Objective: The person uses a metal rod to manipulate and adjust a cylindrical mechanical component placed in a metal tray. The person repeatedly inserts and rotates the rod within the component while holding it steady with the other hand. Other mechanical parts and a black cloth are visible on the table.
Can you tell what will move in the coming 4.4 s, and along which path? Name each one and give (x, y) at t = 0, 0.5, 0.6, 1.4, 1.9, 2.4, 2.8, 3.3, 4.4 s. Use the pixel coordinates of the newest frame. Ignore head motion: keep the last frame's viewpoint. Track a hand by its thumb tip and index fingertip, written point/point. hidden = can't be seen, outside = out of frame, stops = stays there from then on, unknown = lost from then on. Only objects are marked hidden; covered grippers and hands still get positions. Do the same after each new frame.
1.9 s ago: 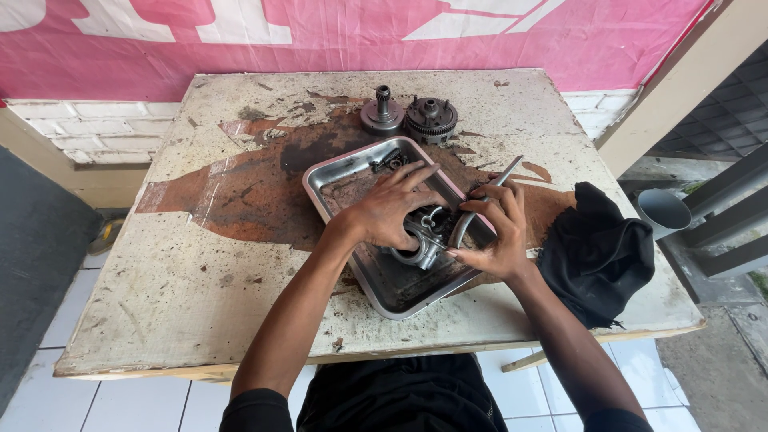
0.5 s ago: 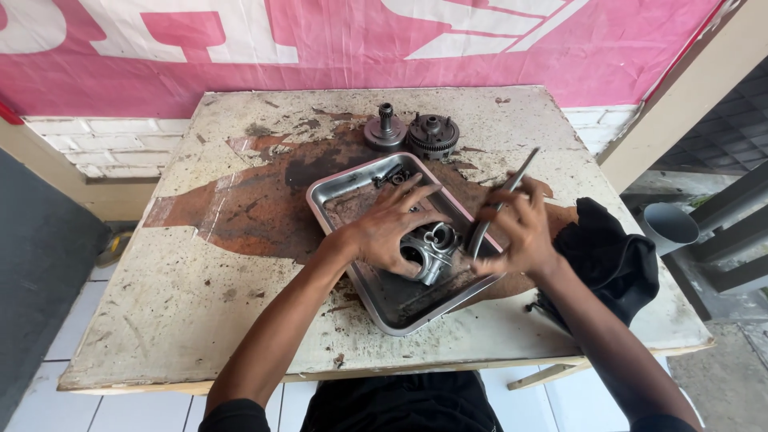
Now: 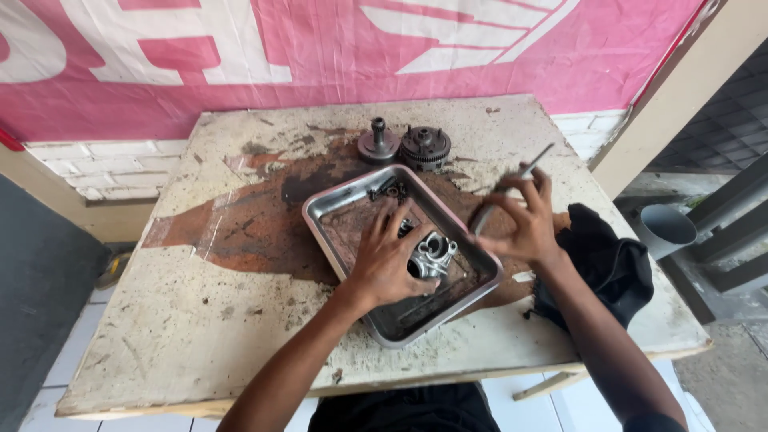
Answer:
gray-handled wire brush: (504, 192) (506, 182) (484, 218) (473, 215) (473, 221) stops
finned metal cylinder head: (427, 253) (423, 257) (421, 256) (420, 265) stops
left hand: (434, 289)/(432, 230) (427, 288)/(436, 235) (423, 288)/(430, 235) (419, 284)/(440, 249) (405, 281)/(429, 259) (405, 284)/(431, 274) (425, 284)/(442, 256) (431, 265)/(438, 261) (417, 260)/(436, 260)
right hand: (463, 238)/(482, 198) (470, 226)/(485, 188) (450, 283)/(459, 231) (441, 251)/(457, 219) (439, 270)/(452, 230) stops

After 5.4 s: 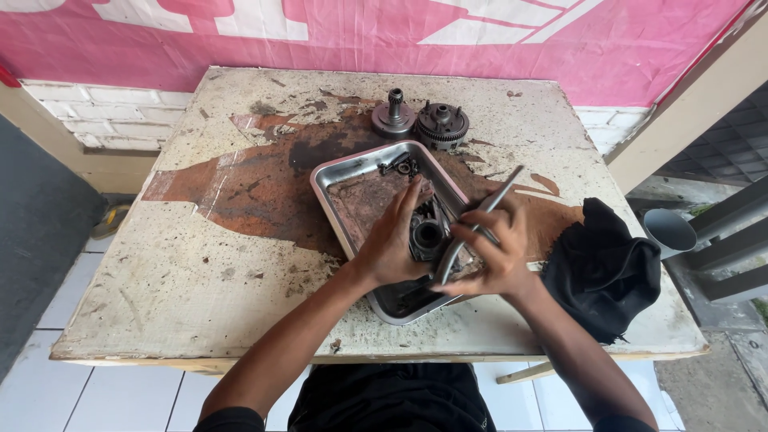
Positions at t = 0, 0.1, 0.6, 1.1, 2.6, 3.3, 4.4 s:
gray-handled wire brush: (473, 227) (467, 225) (499, 209) (503, 213) (506, 207) (499, 216) (499, 217)
left hand: (438, 261)/(421, 171) (445, 258)/(427, 176) (459, 255)/(444, 214) (449, 266)/(443, 196) (449, 262)/(451, 210) stops
right hand: (428, 284)/(447, 230) (424, 285)/(442, 236) (451, 261)/(478, 213) (446, 266)/(477, 222) (458, 261)/(482, 215) (446, 270)/(471, 228) (450, 282)/(469, 231)

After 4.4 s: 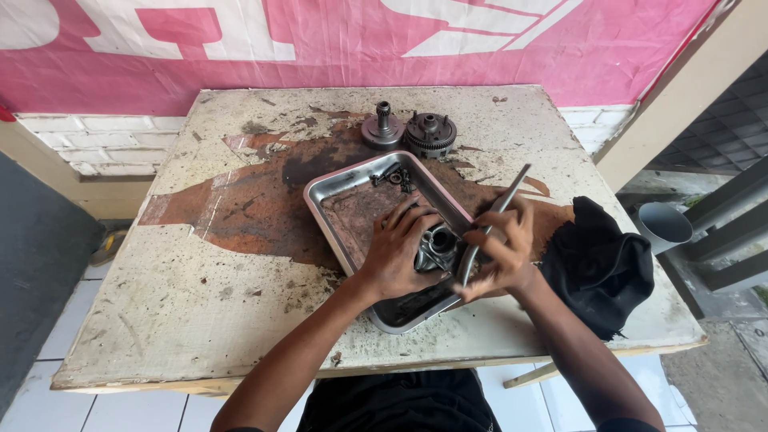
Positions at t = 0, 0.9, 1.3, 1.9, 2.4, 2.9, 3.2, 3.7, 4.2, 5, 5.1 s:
gray-handled wire brush: (490, 224) (521, 197) (477, 219) (476, 217) (475, 215) (477, 217) (478, 217) (477, 219) (495, 221) (489, 226) (484, 229)
finned metal cylinder head: (434, 246) (434, 245) (419, 245) (417, 237) (417, 237) (417, 237) (417, 237) (427, 242) stops
left hand: (445, 269)/(445, 220) (442, 270)/(442, 219) (417, 267)/(422, 218) unknown
right hand: (445, 291)/(462, 239) (476, 249)/(500, 205) (442, 283)/(453, 233) (438, 277)/(451, 227) (437, 276)/(450, 222) (436, 277)/(449, 222) (438, 272)/(452, 221) (442, 274)/(454, 218) (456, 262)/(473, 226) (449, 268)/(467, 232) (448, 272)/(464, 235)

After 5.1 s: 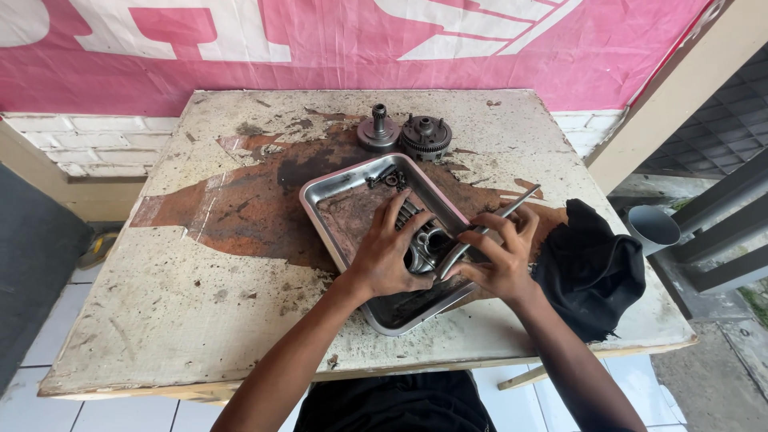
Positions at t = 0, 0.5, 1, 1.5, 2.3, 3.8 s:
gray-handled wire brush: (481, 232) (498, 222) (474, 237) (484, 231) (469, 240) (481, 224)
left hand: (433, 273)/(433, 211) (436, 272)/(435, 211) (432, 274)/(436, 210) (436, 275)/(434, 212) (435, 272)/(435, 210) outside/(542, 413)
right hand: (445, 274)/(460, 238) (456, 267)/(470, 233) (437, 284)/(450, 248) (448, 273)/(466, 235) (439, 281)/(453, 246) (463, 267)/(463, 229)

